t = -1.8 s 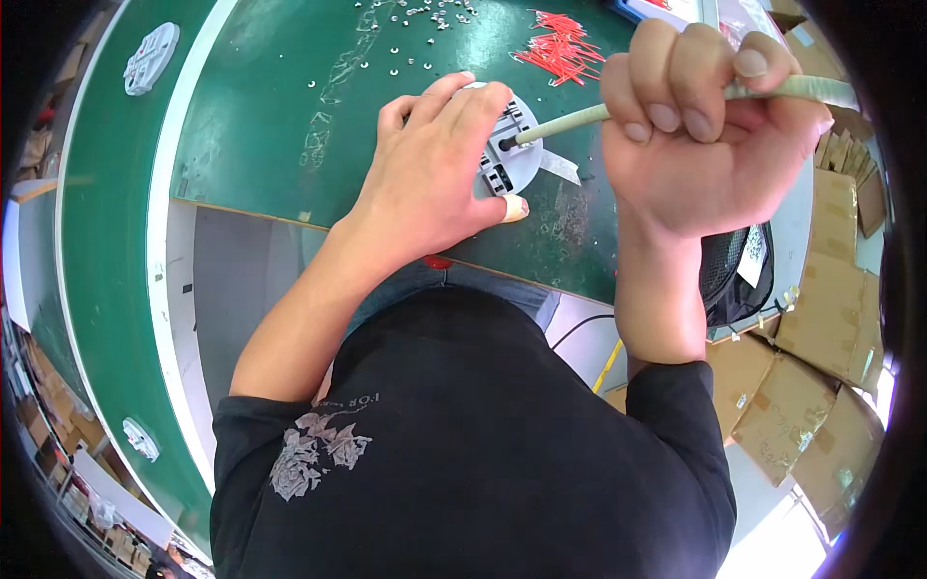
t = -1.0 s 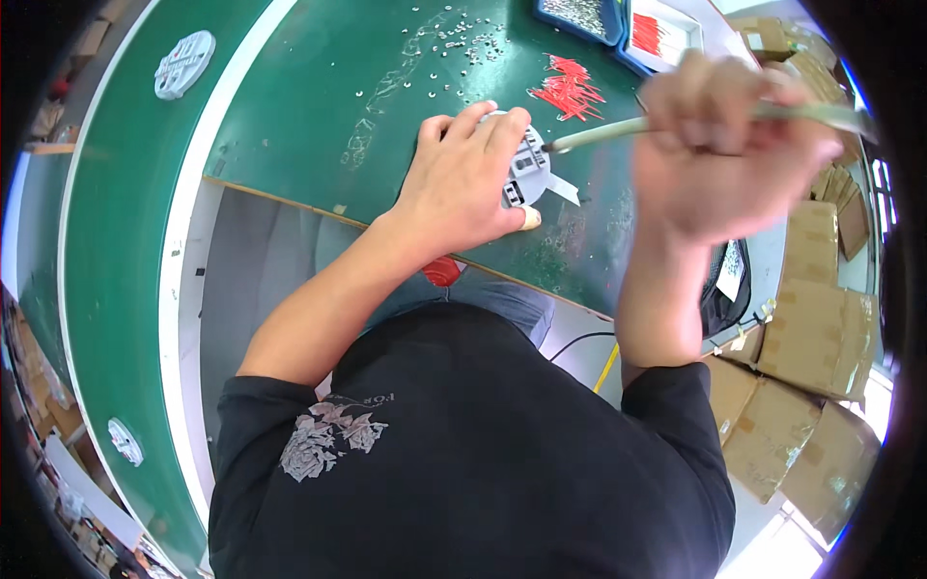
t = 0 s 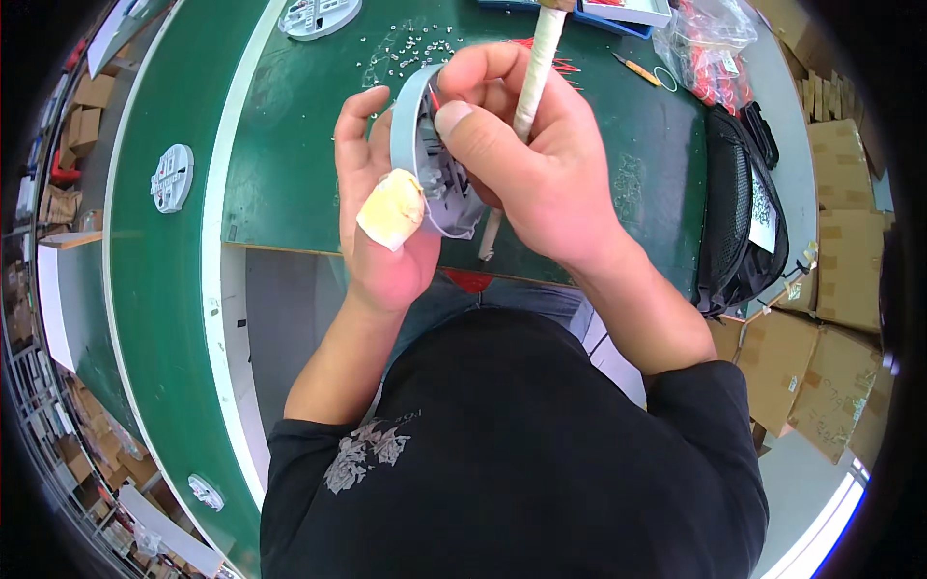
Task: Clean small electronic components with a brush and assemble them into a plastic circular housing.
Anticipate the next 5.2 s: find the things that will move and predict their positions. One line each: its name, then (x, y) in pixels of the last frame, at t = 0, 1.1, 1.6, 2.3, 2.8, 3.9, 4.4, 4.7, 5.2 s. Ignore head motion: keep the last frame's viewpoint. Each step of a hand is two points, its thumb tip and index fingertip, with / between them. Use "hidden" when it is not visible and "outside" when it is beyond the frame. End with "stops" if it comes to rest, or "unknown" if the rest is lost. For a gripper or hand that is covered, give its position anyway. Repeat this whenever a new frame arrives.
long tape-wrapped brush tool: (524, 123) (639, 64) (652, 41) (660, 2) outside outside outside outside outside
round gray plastic housing: (439, 152) (522, 58) (536, 22) (564, 14) (505, 35) (185, 43) stops
round gray plastic housing: (171, 178) (171, 178) (171, 178) (171, 178) (171, 178) (170, 193) (152, 215) (138, 107) outside
short red wire: (435, 101) hidden outside hidden hidden hidden hidden hidden hidden
left hand: (399, 178)/(385, 85) (563, 106)/outside (539, 5)/outside outside (458, 9)/outside (188, 205)/(167, 185) (157, 224)/(140, 218) (106, 177)/(116, 143) outside
right hand: (444, 103)/(441, 88) (564, 55)/(546, 25) (567, 13)/outside outside outside outside outside outside outside

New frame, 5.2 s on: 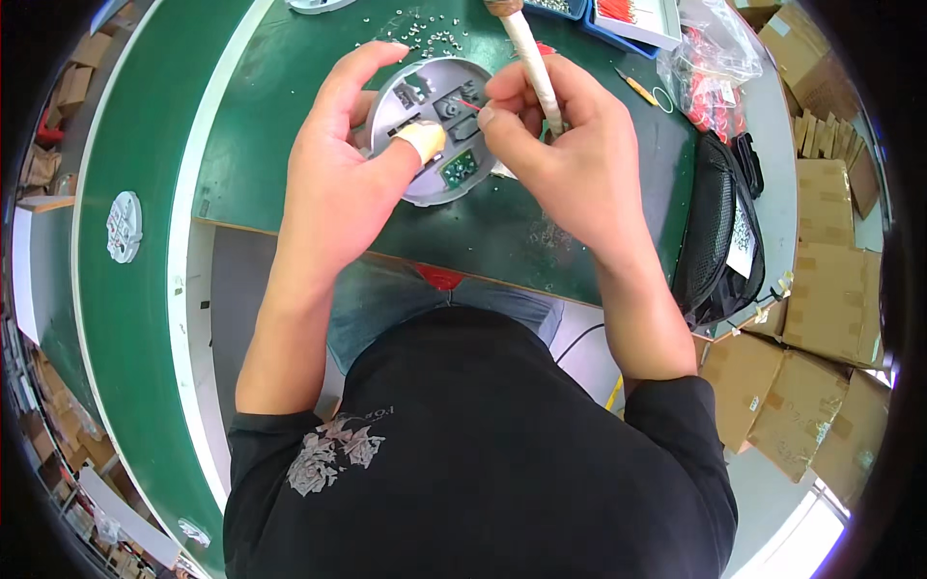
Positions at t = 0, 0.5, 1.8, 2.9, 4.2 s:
long tape-wrapped brush tool: (552, 116) (551, 109) (551, 164) (599, 35) (486, 45)
round gray plastic housing: (435, 130) (452, 113) (458, 113) (479, 129) (405, 123)
left hand: (426, 138)/(412, 62) (446, 116)/(443, 51) (443, 91)/(438, 56) (436, 83)/(433, 55) (433, 171)/(411, 85)
right hand: (499, 112)/(499, 94) (499, 101)/(509, 86) (520, 129)/(505, 104) (707, 16)/(684, 41) outside/(491, 27)

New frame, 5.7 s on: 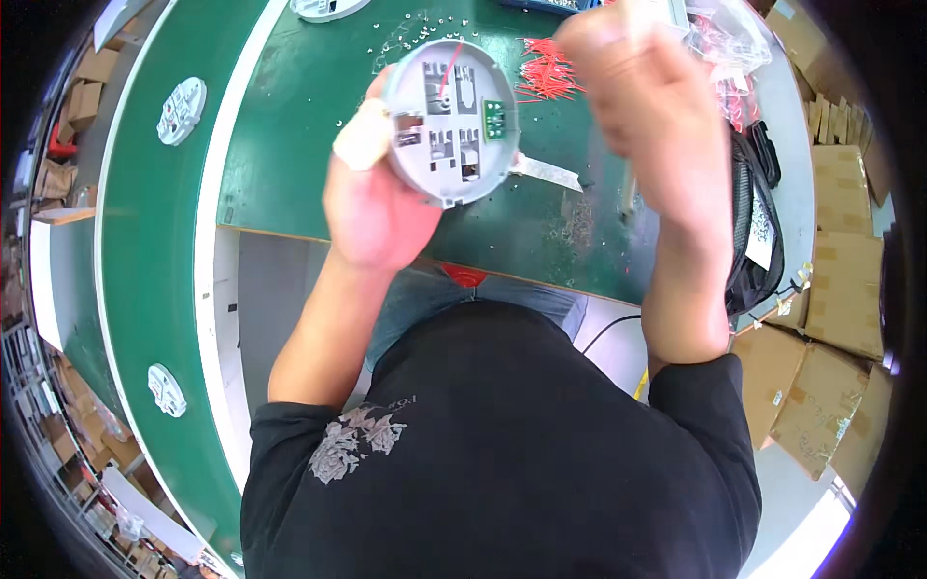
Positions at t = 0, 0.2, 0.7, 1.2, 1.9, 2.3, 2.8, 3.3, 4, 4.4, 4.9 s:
long tape-wrapped brush tool: (634, 94) (561, 105) (518, 112) (507, 118) (537, 148) (537, 113) (469, 118) (571, 65) (570, 62) (542, 34) (538, 49)
round gray plastic housing: (450, 123) (443, 137) (411, 135) (393, 129) (424, 122) (440, 140) (385, 152) (249, 209) (142, 281) stops
round gray plastic housing: (181, 110) (181, 110) (181, 110) (181, 110) (181, 110) (181, 110) (181, 110) (181, 110) (145, 123) (411, 44) (448, 57)
short red wire: (450, 68) (446, 78) (435, 96) (412, 124) hidden hidden hidden hidden hidden hidden hidden
short red wire: hidden hidden hidden hidden hidden hidden hidden hidden (532, 67) (471, 37) (482, 50)
left hand: (378, 108)/(453, 70) (338, 122)/(433, 65) (377, 151)/(389, 64) (340, 144)/(364, 55) (380, 149)/(396, 51) (396, 121)/(421, 71) (342, 138)/(346, 98) (137, 223)/(121, 214) (123, 173)/(143, 123) (389, 48)/(361, 7) (438, 72)/(409, 10)
right hand: (686, 4)/(658, 72) (475, 97)/(478, 93) (450, 76)/(457, 65) (434, 118)/(420, 98) (448, 113)/(446, 90) (458, 117)/(455, 104) (421, 111)/(425, 110) (553, 72)/(560, 67) (548, 65)/(547, 67) (492, 26)/(490, 25) (493, 43)/(491, 41)

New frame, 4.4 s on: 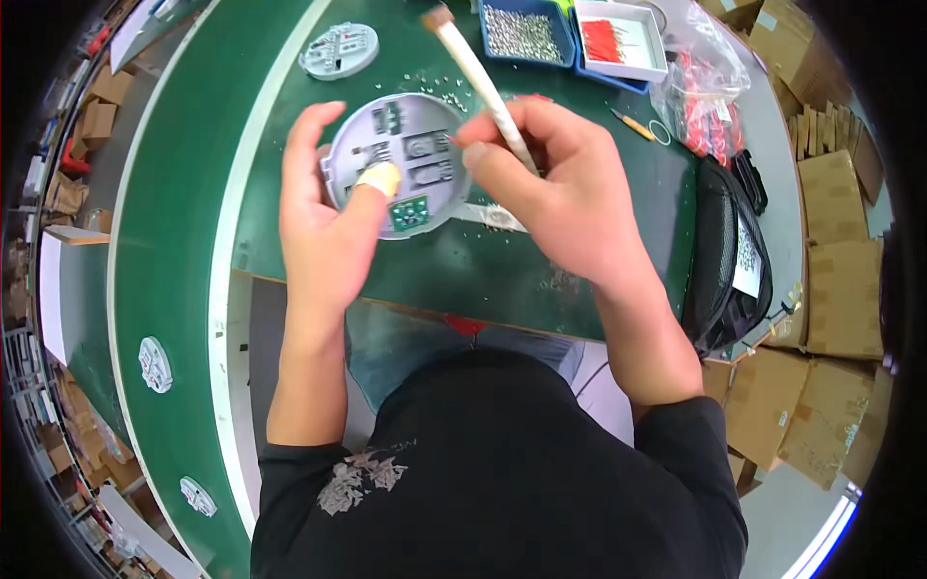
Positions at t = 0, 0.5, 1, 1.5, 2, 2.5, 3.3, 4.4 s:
long tape-wrapped brush tool: (524, 156) (520, 170) (506, 142) (496, 169) (627, 99) (549, 61) (577, 72) (568, 82)
round gray plastic housing: (398, 165) (436, 185) (454, 196) (411, 187) (435, 141) (473, 183) (462, 168) (462, 168)
short red wire: (455, 140) (466, 153) hidden hidden hidden (486, 177) (465, 167) (465, 167)
left hand: (379, 173)/(345, 117) (428, 201)/(394, 134) (451, 207)/(458, 133) (415, 169)/(399, 121) (433, 179)/(426, 139) (491, 238)/(502, 222) (443, 113)/(454, 91) (476, 181)/(450, 113)
right hand: (476, 153)/(474, 147) (477, 169)/(475, 162) (477, 123)/(490, 125) (469, 178)/(457, 148) (581, 77)/(563, 89) (584, 16)/(562, 54) (617, 31)/(596, 65) (650, 33)/(599, 44)

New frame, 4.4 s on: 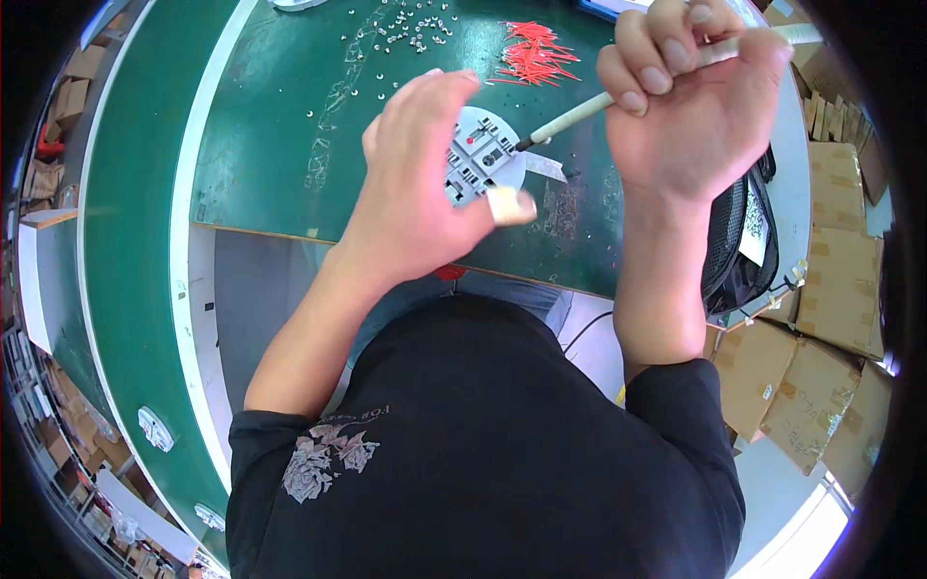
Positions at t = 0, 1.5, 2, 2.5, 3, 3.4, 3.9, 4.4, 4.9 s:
long tape-wrapped brush tool: (666, 69) (473, 73) (520, 73) (632, 113) (660, 93) (559, 111) (783, 127) (742, 158) (725, 157)
round gray plastic housing: (472, 159) (460, 160) (377, 115) (472, 134) (500, 157) (480, 162) (498, 154) (450, 158) (462, 167)
short red wire: (471, 140) hidden (405, 62) hidden hidden hidden hidden (455, 101) (460, 101)
left hand: (512, 177)/(477, 83) (502, 203)/(464, 103) (266, 109)/(382, 42) (503, 187)/(424, 39) (524, 212)/(514, 105) (526, 212)/(508, 109) (523, 209)/(516, 102) (349, 150)/(419, 84) (309, 124)/(458, 70)
right hand: (779, 46)/(733, 44) (522, 19)/(476, 73) (461, 57)/(455, 64) (697, 36)/(632, 63) (757, 72)/(678, 90) (585, 92)/(545, 123) unknown

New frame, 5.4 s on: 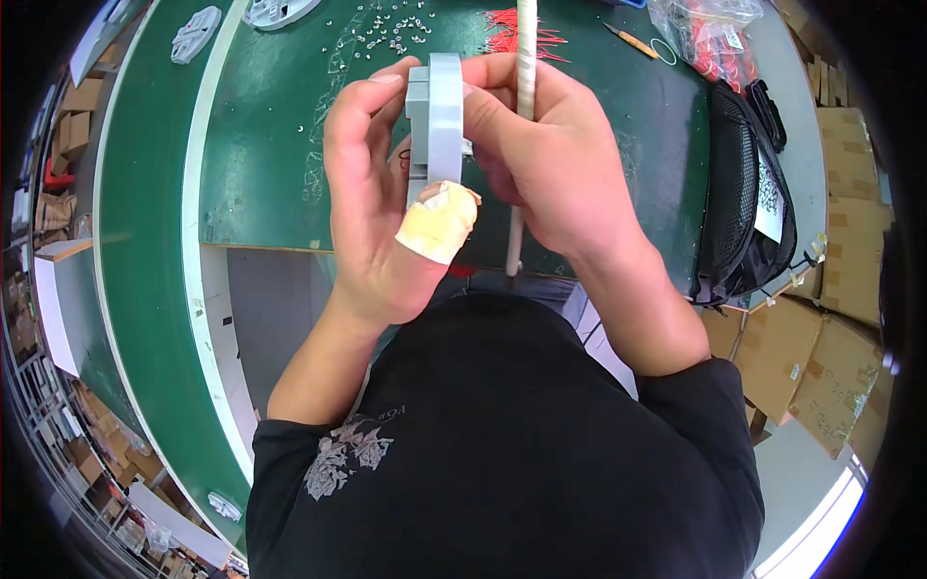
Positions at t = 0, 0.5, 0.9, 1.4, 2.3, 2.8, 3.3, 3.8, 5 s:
long tape-wrapped brush tool: (526, 123) (517, 127) (517, 124) (540, 139) (530, 144) (631, 74) (523, 59) (537, 91) (503, 111)
round gray plastic housing: (437, 130) (400, 159) (367, 157) (362, 171) (356, 224) (199, 185) (109, 291) stops
round gray plastic housing: (196, 35) (196, 35) (196, 35) (196, 35) (196, 35) (196, 35) (196, 35) (70, 185) (416, 133)
short red wire: (419, 114) (417, 128) (415, 138) (419, 113) (421, 157) hidden hidden hidden hidden
short red wire: hidden hidden hidden hidden hidden hidden hidden (485, 78) (417, 107)
left hand: (464, 192)/(386, 67) (358, 155)/(381, 74) (350, 155)/(359, 78) (364, 174)/(376, 68) (359, 173)/(373, 101) (170, 200)/(173, 161) (157, 152)/(132, 132) (97, 158)/(106, 138) (384, 146)/(346, 68)
right hand: (452, 84)/(450, 89) (435, 109)/(425, 86) (434, 135)/(422, 117) (437, 133)/(441, 113) (434, 154)/(429, 128) (579, 48)/(564, 56) (503, 69)/(517, 67) (501, 88)/(503, 86) (435, 117)/(451, 100)

